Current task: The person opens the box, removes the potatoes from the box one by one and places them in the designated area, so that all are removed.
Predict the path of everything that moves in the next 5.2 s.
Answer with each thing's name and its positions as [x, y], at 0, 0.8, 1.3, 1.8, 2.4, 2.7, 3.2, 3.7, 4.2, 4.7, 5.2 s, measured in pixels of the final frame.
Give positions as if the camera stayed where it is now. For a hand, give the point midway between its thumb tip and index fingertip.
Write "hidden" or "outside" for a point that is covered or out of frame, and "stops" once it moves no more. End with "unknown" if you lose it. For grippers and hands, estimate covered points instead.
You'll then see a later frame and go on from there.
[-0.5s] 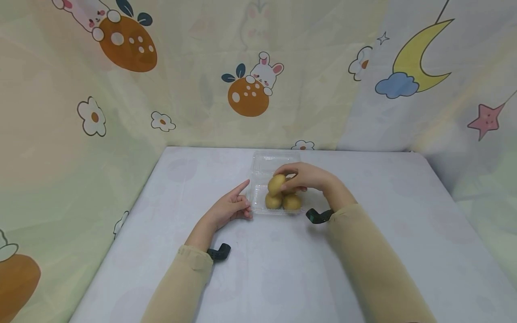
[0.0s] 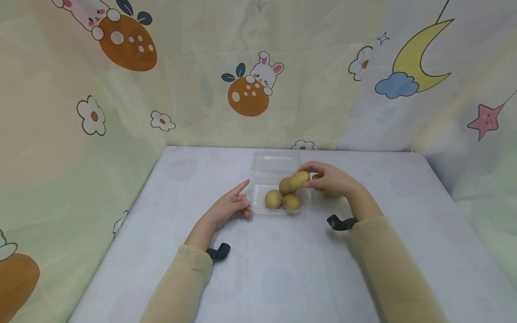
oval yellow potato: [300, 179] [344, 179] [360, 182] [357, 189] [356, 191] stops
right hand: [303, 180] [349, 179] [364, 183] [362, 189] stops

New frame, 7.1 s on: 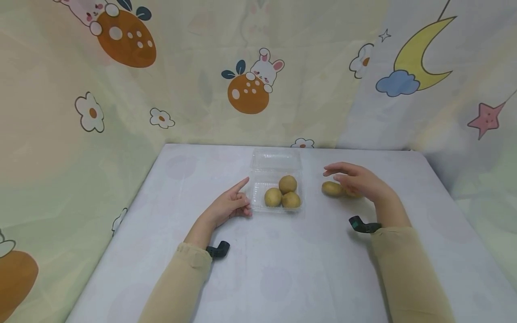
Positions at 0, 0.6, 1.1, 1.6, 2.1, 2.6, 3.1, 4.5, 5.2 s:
round brownish potato: [288, 184] [288, 184] [286, 186] [280, 186] [279, 187] [278, 187] [269, 186] stops
right hand: [332, 174] [299, 176] [287, 185] [277, 182] [283, 171] [276, 179] [269, 180] [267, 189] [267, 190]

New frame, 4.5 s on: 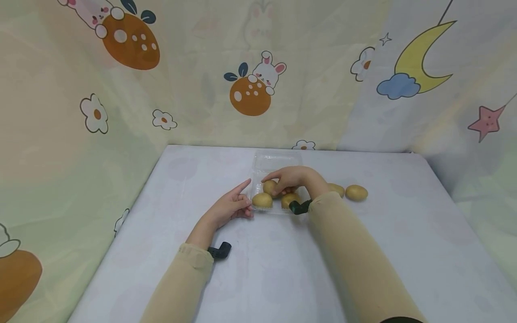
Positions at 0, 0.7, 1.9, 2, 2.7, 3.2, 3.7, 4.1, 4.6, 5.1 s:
round brownish potato: [271, 188] [271, 187] [272, 185] [272, 185] [274, 184] [275, 181] [280, 180] [288, 178] [302, 177] [325, 181]
right hand: [269, 190] [269, 191] [269, 187] [269, 187] [271, 186] [273, 183] [278, 180] [287, 178] [302, 175] [324, 179]

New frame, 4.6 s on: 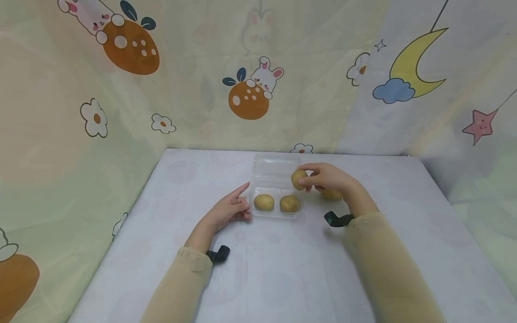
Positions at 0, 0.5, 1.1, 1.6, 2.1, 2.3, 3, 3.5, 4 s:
round brownish potato: [300, 179] [322, 184] [354, 187] [374, 190] [377, 196] stops
right hand: [299, 178] [322, 182] [356, 184] [376, 188] [380, 193] stops

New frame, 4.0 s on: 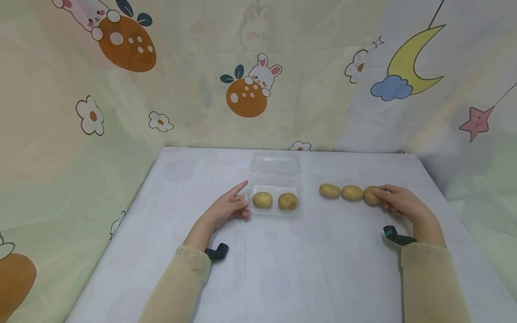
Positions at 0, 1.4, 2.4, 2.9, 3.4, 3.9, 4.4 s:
right hand: [377, 191] [376, 191] [368, 190] [368, 190] [371, 186] [360, 183] [336, 187]

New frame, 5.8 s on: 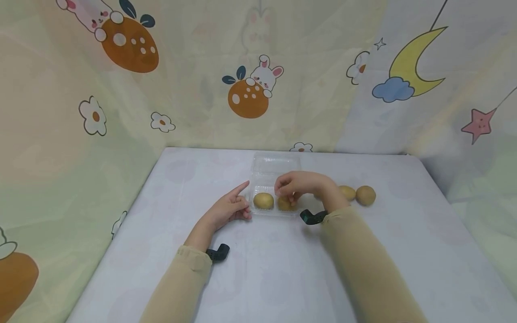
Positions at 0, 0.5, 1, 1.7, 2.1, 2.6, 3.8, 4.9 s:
blemished yellow potato: [287, 202] [278, 200] [280, 202] [276, 201] [276, 201] [276, 201] [276, 199] [282, 190]

